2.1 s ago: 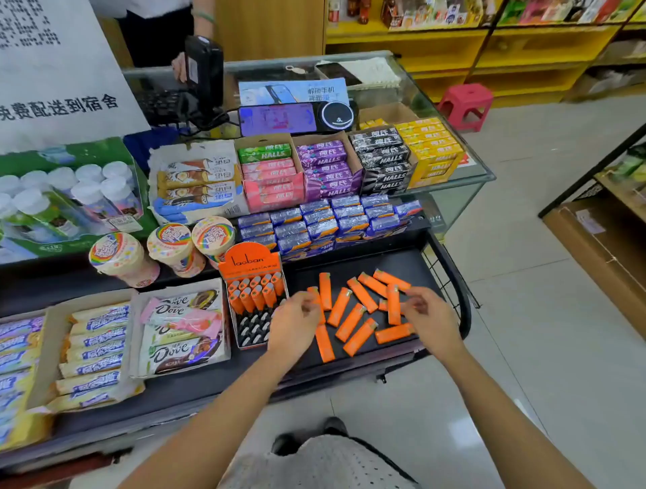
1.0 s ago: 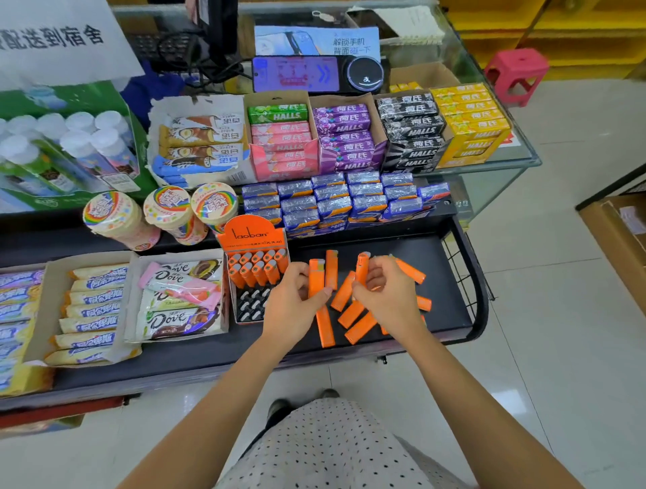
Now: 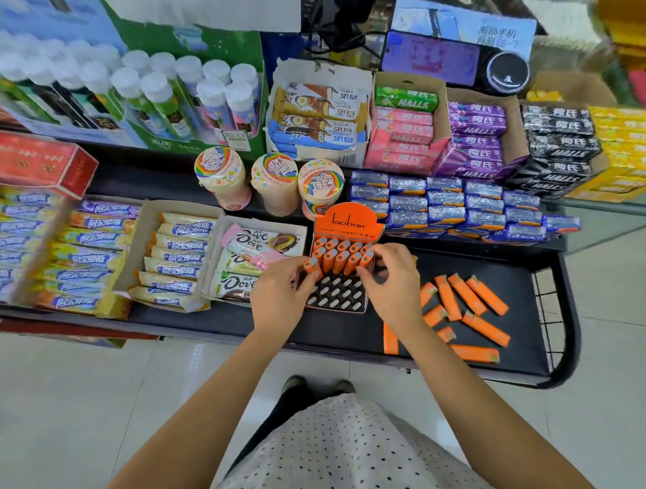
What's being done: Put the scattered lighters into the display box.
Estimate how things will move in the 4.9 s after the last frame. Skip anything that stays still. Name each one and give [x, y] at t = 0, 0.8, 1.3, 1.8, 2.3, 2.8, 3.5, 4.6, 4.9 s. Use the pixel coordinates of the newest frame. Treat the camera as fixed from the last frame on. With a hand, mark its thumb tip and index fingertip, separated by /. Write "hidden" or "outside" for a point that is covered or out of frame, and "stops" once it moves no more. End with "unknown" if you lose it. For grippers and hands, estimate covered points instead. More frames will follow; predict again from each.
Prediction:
orange lighter: [391, 337] [391, 337] [390, 325] [388, 321] [385, 323] [334, 287] [327, 272] stops
orange lighter: [442, 337] [442, 337] [442, 337] [431, 343] [433, 340] [399, 291] [346, 273] [339, 270] [338, 271]
left hand: [316, 270]/[311, 261] [317, 266]/[311, 265] [400, 326]/[385, 325] [394, 331]/[378, 316] [393, 334]/[387, 335] [341, 290]/[336, 278] [329, 277]/[321, 271] [323, 276]/[324, 265] [375, 310]/[380, 297]
right hand: [359, 269]/[368, 250] [360, 264]/[370, 254] [439, 318]/[442, 315] [427, 328]/[456, 328] [426, 332]/[445, 343] [390, 294]/[396, 282] [339, 281]/[346, 266] [340, 281]/[344, 262] [413, 313]/[416, 297]

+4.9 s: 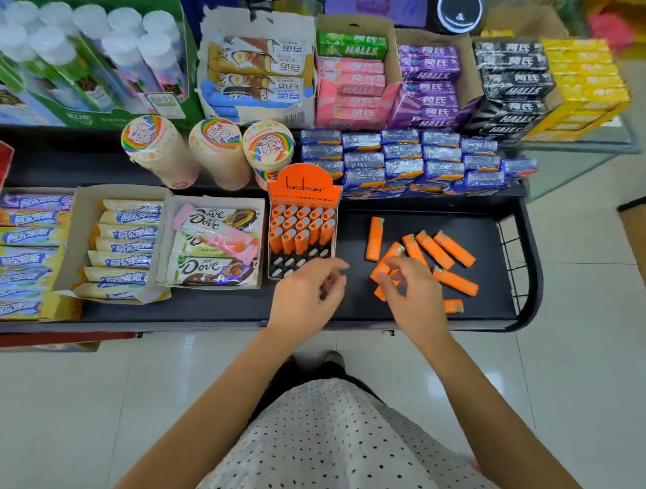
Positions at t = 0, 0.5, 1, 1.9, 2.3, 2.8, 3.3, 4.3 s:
orange lighter: [374, 239] [374, 239] [374, 239] [374, 239] [374, 239] [374, 239] [374, 239] [378, 224]
orange lighter: [387, 262] [387, 262] [391, 262] [309, 246] [315, 243] stops
orange lighter: [455, 281] [450, 279] [452, 279] [335, 234] [330, 244] stops
left hand: [341, 276]/[346, 262] [397, 264]/[380, 254] [387, 268]/[384, 257] [315, 251]/[305, 242] [317, 248]/[310, 236] [311, 247]/[306, 235] [313, 243]/[307, 239] [377, 243]/[379, 226]
right hand: [381, 275]/[383, 258] [453, 290]/[456, 271] [448, 283]/[457, 274] [329, 239]/[334, 233] [325, 249]/[331, 228] [325, 250]/[329, 230] [326, 248]/[329, 230] [435, 249]/[437, 243]

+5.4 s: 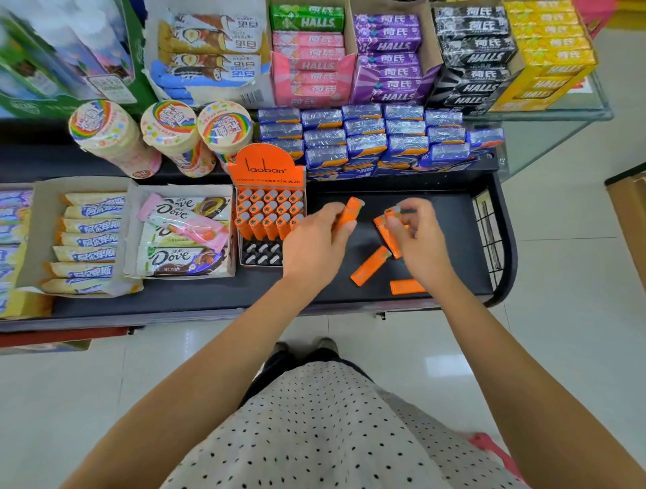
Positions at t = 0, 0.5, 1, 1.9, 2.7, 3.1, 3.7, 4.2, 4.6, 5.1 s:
orange lighter: [347, 216] [235, 236] [240, 234] [240, 227] [243, 237] stops
orange lighter: [395, 219] [281, 245] [258, 244] [255, 236] stops
orange lighter: [388, 237] [388, 237] [388, 237] [388, 237] [388, 237] [388, 237] [391, 234] [372, 221] [270, 245] [261, 240]
orange lighter: [408, 230] [408, 230] [408, 230] [408, 230] [408, 230] [403, 228] [406, 231] [404, 226] [328, 237] [293, 245]
left hand: [350, 220]/[345, 208] [242, 237]/[231, 222] [246, 239]/[235, 229] [239, 235]/[236, 221] [254, 245]/[248, 230] [361, 235]/[355, 223] [406, 239]/[385, 213] [376, 225]/[375, 196] [272, 243]/[261, 222] [262, 241]/[258, 234]
right hand: [389, 220]/[393, 210] [277, 243]/[281, 233] [257, 248]/[265, 232] [276, 247]/[265, 220] [298, 251]/[289, 216] [408, 233]/[408, 223] [408, 239]/[418, 233] [395, 233]/[403, 226] [312, 237]/[322, 236] [281, 250]/[290, 234]

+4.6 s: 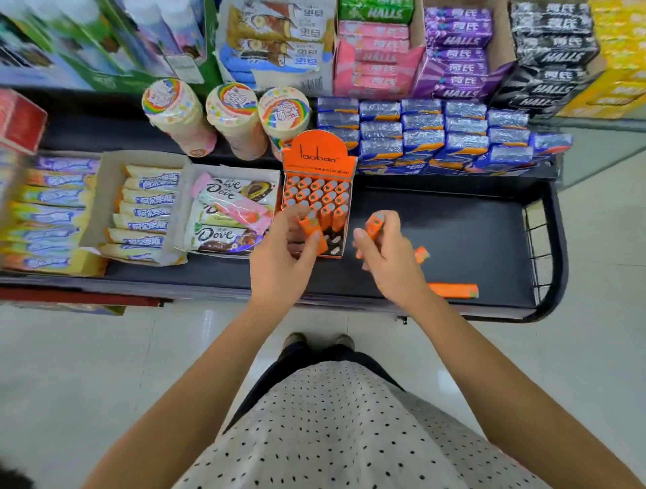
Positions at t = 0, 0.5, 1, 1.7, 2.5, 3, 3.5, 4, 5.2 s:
orange lighter: [370, 231] [331, 236] [327, 234] [325, 228] stops
orange lighter: [417, 257] [417, 257] [417, 257] [417, 257] [417, 257] [411, 263] [414, 260] [389, 254] [280, 232]
orange lighter: [453, 290] [453, 290] [453, 290] [453, 290] [453, 290] [450, 290] [448, 280] [428, 262] [341, 229]
left hand: [317, 231]/[309, 209] [306, 228]/[302, 220] [313, 223]/[308, 216] [308, 225]/[304, 223] [313, 230]/[314, 219] [418, 267]/[403, 248] [406, 267]/[401, 252] [395, 264]/[390, 250] [285, 235]/[273, 225]
right hand: [356, 229]/[366, 229] [322, 240]/[331, 225] [323, 238]/[331, 227] [332, 234]/[335, 209] [345, 245]/[339, 208] [467, 285]/[483, 285] [448, 275]/[467, 283] [422, 264]/[436, 258] [332, 235]/[341, 220]

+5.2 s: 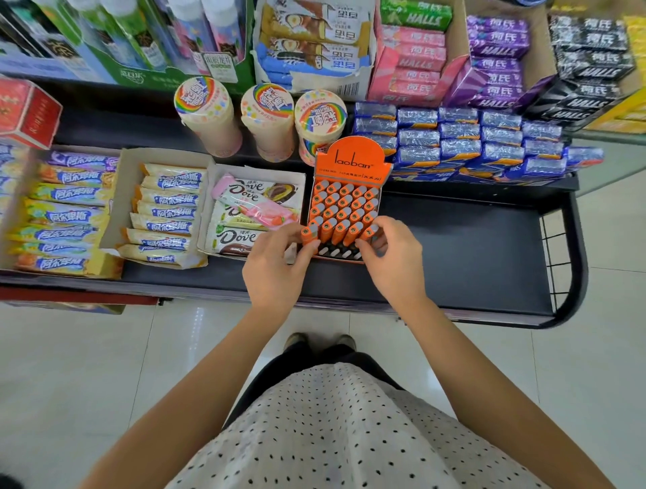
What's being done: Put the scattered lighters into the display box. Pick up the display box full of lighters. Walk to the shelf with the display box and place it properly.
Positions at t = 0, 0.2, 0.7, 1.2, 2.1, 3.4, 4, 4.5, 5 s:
orange laoban display box: [347, 200] [347, 200] [347, 200] [347, 200] [370, 228] outside outside outside outside
orange lighter: [327, 229] [327, 229] [327, 229] [327, 229] hidden outside outside outside outside
orange lighter: [340, 231] [340, 231] [340, 231] [340, 231] hidden outside outside outside outside
orange lighter: [352, 233] [352, 233] [352, 233] [352, 233] hidden outside outside outside outside
orange lighter: [308, 237] [307, 235] [313, 238] [315, 238] hidden [614, 439] outside outside outside
orange lighter: [368, 234] [368, 234] [368, 233] [365, 236] hidden outside outside outside outside
left hand: [315, 239]/[302, 229] [313, 239]/[299, 227] [318, 244]/[301, 243] [320, 244]/[302, 238] [364, 245]/[360, 224] outside outside outside outside
right hand: [360, 241]/[368, 225] [359, 242]/[369, 223] [358, 240]/[371, 221] [366, 251]/[374, 251] [399, 239]/[390, 226] outside outside outside outside

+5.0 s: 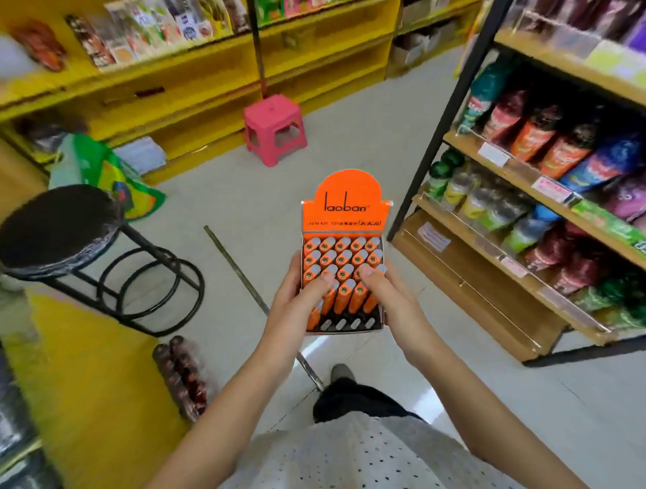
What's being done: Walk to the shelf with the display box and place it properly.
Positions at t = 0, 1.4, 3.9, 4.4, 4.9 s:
orange laoban display box: [344, 254] [69, 3] hidden hidden outside
orange lighter: [329, 295] [79, 7] hidden hidden outside
orange lighter: [344, 296] [88, 10] hidden hidden outside
orange lighter: [358, 296] [97, 12] hidden hidden outside
orange lighter: [314, 317] [82, 19] hidden hidden outside
orange lighter: [372, 298] [108, 15] hidden hidden outside
left hand: [332, 280]/[330, 249] outside unknown
right hand: [363, 272]/[353, 250] outside unknown

